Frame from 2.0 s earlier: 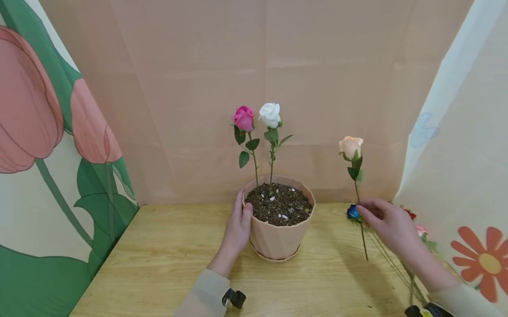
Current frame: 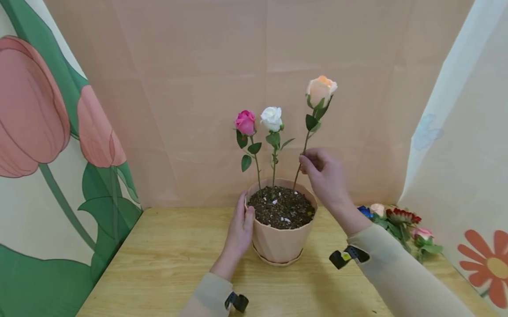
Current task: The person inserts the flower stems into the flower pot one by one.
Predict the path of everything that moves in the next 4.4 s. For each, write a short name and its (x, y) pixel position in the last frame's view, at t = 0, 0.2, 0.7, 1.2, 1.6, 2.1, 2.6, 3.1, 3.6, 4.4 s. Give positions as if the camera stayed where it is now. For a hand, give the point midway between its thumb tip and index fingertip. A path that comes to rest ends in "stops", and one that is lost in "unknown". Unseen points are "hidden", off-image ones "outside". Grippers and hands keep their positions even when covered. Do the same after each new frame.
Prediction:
peach rose: (321, 91) (314, 98) (305, 100) (295, 113) (293, 116) stops
right hand: (310, 158) (306, 160) (299, 160) (294, 169) (293, 173) (292, 175) (291, 174) (302, 170) (337, 170) (364, 193)

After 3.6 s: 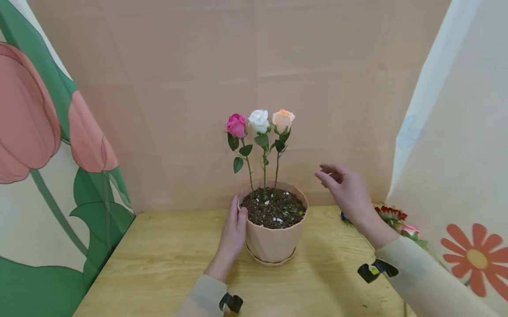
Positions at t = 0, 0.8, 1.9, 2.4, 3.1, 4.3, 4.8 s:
blue rose: (344, 217) (344, 217) (344, 217) (344, 217) (349, 213) (346, 166) (346, 141)
right hand: (326, 170) (352, 191) (381, 235) (384, 248) (384, 256) (379, 217) (368, 198)

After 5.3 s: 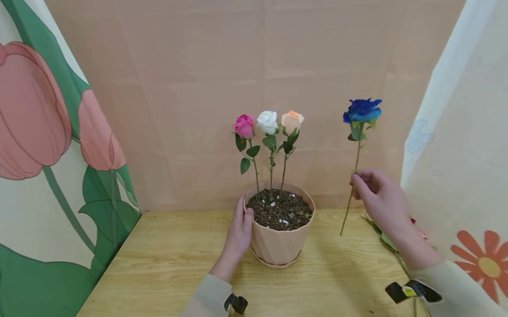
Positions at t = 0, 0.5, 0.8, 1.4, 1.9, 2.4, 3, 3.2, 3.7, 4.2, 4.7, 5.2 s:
blue rose: (363, 112) (362, 89) (351, 84) (341, 94) (328, 101) (313, 115) (307, 124) stops
right hand: (361, 179) (346, 161) (340, 156) (323, 157) (315, 159) (310, 168) (306, 175) (306, 176) (306, 178) (306, 178) (306, 176) (323, 177)

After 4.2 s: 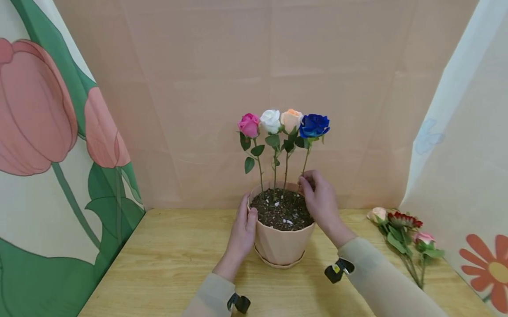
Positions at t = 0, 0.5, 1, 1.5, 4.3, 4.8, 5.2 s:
light pink rose: (425, 240) (425, 240) (425, 240) (425, 240) (425, 240) (421, 228) (420, 223)
right hand: (311, 179) (311, 177) (328, 178) (376, 193) unknown

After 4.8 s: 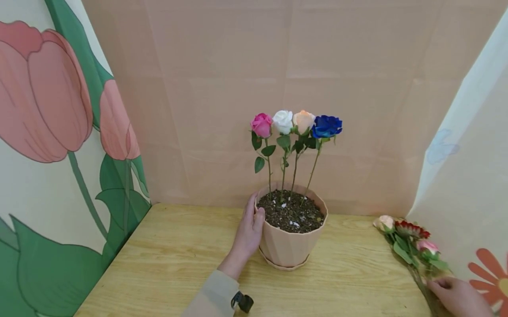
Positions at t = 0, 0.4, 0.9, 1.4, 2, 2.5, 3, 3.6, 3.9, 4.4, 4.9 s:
light pink rose: (429, 238) (427, 232) (423, 206) (405, 175) (395, 141) (362, 113) (315, 98) (305, 108) (299, 114) (283, 123) (279, 125)

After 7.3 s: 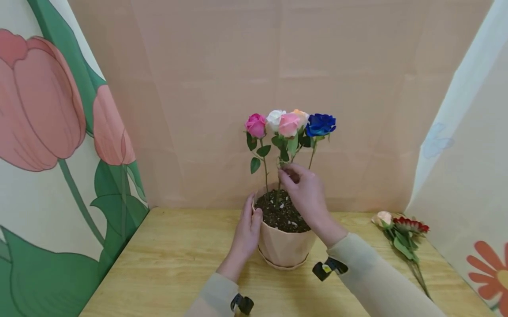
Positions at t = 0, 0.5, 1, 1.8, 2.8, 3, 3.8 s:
light pink rose: (290, 125) (296, 126) (285, 128) (280, 130) stops
right hand: (288, 172) (290, 173) (287, 181) (284, 182) (285, 182) (286, 182) (327, 191)

